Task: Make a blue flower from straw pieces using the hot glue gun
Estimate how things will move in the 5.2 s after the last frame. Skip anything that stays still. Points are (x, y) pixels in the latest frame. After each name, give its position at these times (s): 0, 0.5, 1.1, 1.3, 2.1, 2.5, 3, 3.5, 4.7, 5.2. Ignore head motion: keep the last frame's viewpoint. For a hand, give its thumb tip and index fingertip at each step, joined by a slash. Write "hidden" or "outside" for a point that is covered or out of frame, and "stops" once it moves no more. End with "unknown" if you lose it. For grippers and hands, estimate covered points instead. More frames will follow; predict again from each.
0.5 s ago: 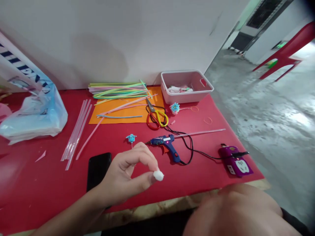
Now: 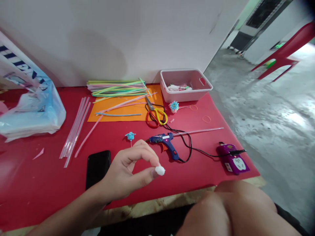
blue hot glue gun: (165, 140) (165, 140) (165, 140) (165, 140) (165, 140) (165, 140) (160, 137) (165, 126) (166, 129) (171, 133)
white tissue sheet: hidden (160, 141) (157, 160) (154, 158) (177, 85) stops
black smartphone: (98, 174) (98, 174) (98, 174) (98, 174) (95, 185) (101, 186) (107, 186) stops
left hand: (161, 169)/(157, 173) (150, 150)/(151, 151) (150, 154)/(149, 158) (152, 159)/(152, 159) (110, 154)/(103, 143) (112, 159)/(108, 151) (132, 141)/(126, 132) (136, 138)/(135, 134) (133, 135)/(131, 129) (133, 136)/(132, 132)

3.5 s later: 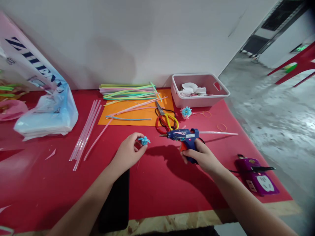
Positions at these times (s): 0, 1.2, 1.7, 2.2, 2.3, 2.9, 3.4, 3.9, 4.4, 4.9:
blue hot glue gun: (186, 137) (185, 140) (191, 145) (188, 138) (184, 139) (174, 138) (189, 128) (184, 157) (174, 166) (176, 166)
blue straw flower on a thin stem: (144, 140) (142, 138) (142, 139) (147, 140) (150, 143) (156, 149) (153, 144) (150, 145) (152, 148) (152, 147)
left hand: (146, 144)/(145, 140) (144, 142)/(141, 134) (143, 142)/(142, 137) (146, 142)/(148, 140) (148, 144)/(150, 143) (157, 144)/(155, 144) (155, 148)/(151, 141) stops
right hand: (183, 151)/(184, 149) (182, 155)/(187, 150) (182, 153)/(184, 150) (175, 144)/(179, 143) (169, 146)/(174, 142) (159, 148)/(160, 144) (180, 136)/(177, 134) (185, 156)/(185, 154) (181, 160)/(178, 157) (184, 160)/(181, 159)

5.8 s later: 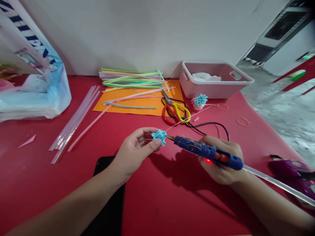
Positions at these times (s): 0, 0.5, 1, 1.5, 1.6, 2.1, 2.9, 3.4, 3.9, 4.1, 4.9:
left hand: (162, 140)/(157, 132) (163, 138)/(158, 132) (160, 138)/(154, 132) (158, 138)/(156, 133) (157, 137)/(155, 132) (161, 134)/(156, 131) (164, 145)/(159, 133) (165, 147)/(160, 134) (163, 145)/(158, 135) stops
right hand: (203, 157)/(202, 157) (203, 158)/(203, 159) (202, 157)/(201, 157) (200, 158)/(197, 155) (200, 158)/(196, 153) (201, 158)/(201, 158) (200, 159)/(202, 160) (199, 160)/(203, 161) (199, 160)/(199, 159) (199, 159)/(201, 159) (200, 157)/(195, 152)

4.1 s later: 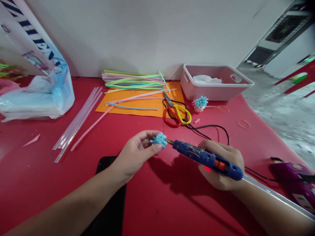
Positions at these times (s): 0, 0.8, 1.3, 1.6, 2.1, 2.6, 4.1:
blue hot glue gun: (206, 159) (206, 156) (211, 124) (212, 116) (242, 107) (238, 107) (239, 116)
left hand: (165, 145)/(161, 135) (165, 144)/(161, 136) (163, 141)/(158, 135) (159, 149)/(162, 143) (158, 146)/(158, 141) (163, 138)/(161, 130) (162, 145)/(162, 138)
right hand: (200, 160)/(201, 160) (201, 158)/(196, 153) (196, 140)/(195, 131) (198, 133)/(204, 123) (218, 123)/(219, 118) (213, 125)/(214, 119) (220, 128)/(224, 132)

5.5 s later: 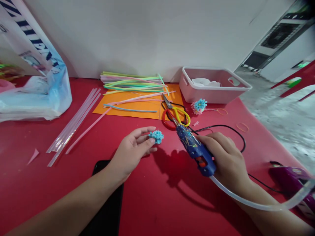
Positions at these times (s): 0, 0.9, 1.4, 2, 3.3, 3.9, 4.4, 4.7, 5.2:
blue hot glue gun: (194, 149) (212, 126) (210, 138) (201, 161) (200, 161) (201, 163) stops
left hand: (159, 138)/(154, 130) (155, 137)/(152, 132) (160, 140)/(154, 133) (162, 145)/(159, 137) (162, 144)/(157, 137) (163, 146)/(157, 137) (164, 146)/(158, 137) (163, 145)/(158, 136) (164, 148)/(158, 138)
right hand: (199, 150)/(194, 140) (233, 136)/(221, 128) (200, 148)/(198, 146) (200, 166)/(197, 162) (200, 163)/(195, 157) (198, 165)/(203, 164) (200, 165)/(196, 160) (199, 165)/(199, 163) (199, 166)/(202, 166)

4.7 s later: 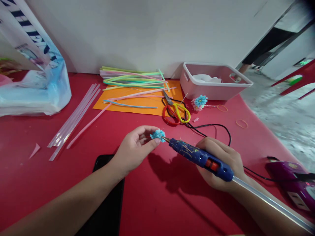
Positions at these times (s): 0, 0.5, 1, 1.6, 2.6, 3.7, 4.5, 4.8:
blue hot glue gun: (199, 157) (200, 158) (200, 156) (201, 157) (202, 158) (202, 124) (206, 115) (201, 116)
blue straw flower on a thin stem: (158, 135) (158, 137) (157, 135) (158, 136) (159, 137) (158, 133) (212, 161) (212, 161)
left hand: (163, 139)/(158, 132) (164, 143)/(158, 134) (163, 141)/(158, 132) (164, 141)/(160, 133) (165, 143)/(162, 133) (161, 137)/(158, 130) (224, 168)/(210, 152) (221, 167)/(208, 152)
right hand: (198, 160)/(198, 157) (198, 161)/(201, 160) (199, 159)/(194, 151) (200, 158)/(202, 159) (200, 159)/(197, 153) (195, 139)/(195, 133) (202, 135)/(203, 118) (197, 137)/(198, 120)

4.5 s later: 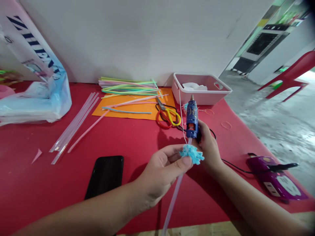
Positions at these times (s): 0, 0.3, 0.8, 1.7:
blue hot glue gun: (192, 119) (189, 119) (211, 116) (196, 150)
blue straw flower on a thin stem: (192, 155) (192, 155) (168, 143) (154, 136)
left hand: (198, 158)/(192, 149) (197, 158)/(191, 149) (173, 146)/(169, 141) (158, 141)/(152, 133)
right hand: (189, 136)/(190, 121) (186, 138)/(186, 123) (199, 124)/(201, 123) (193, 155)/(191, 155)

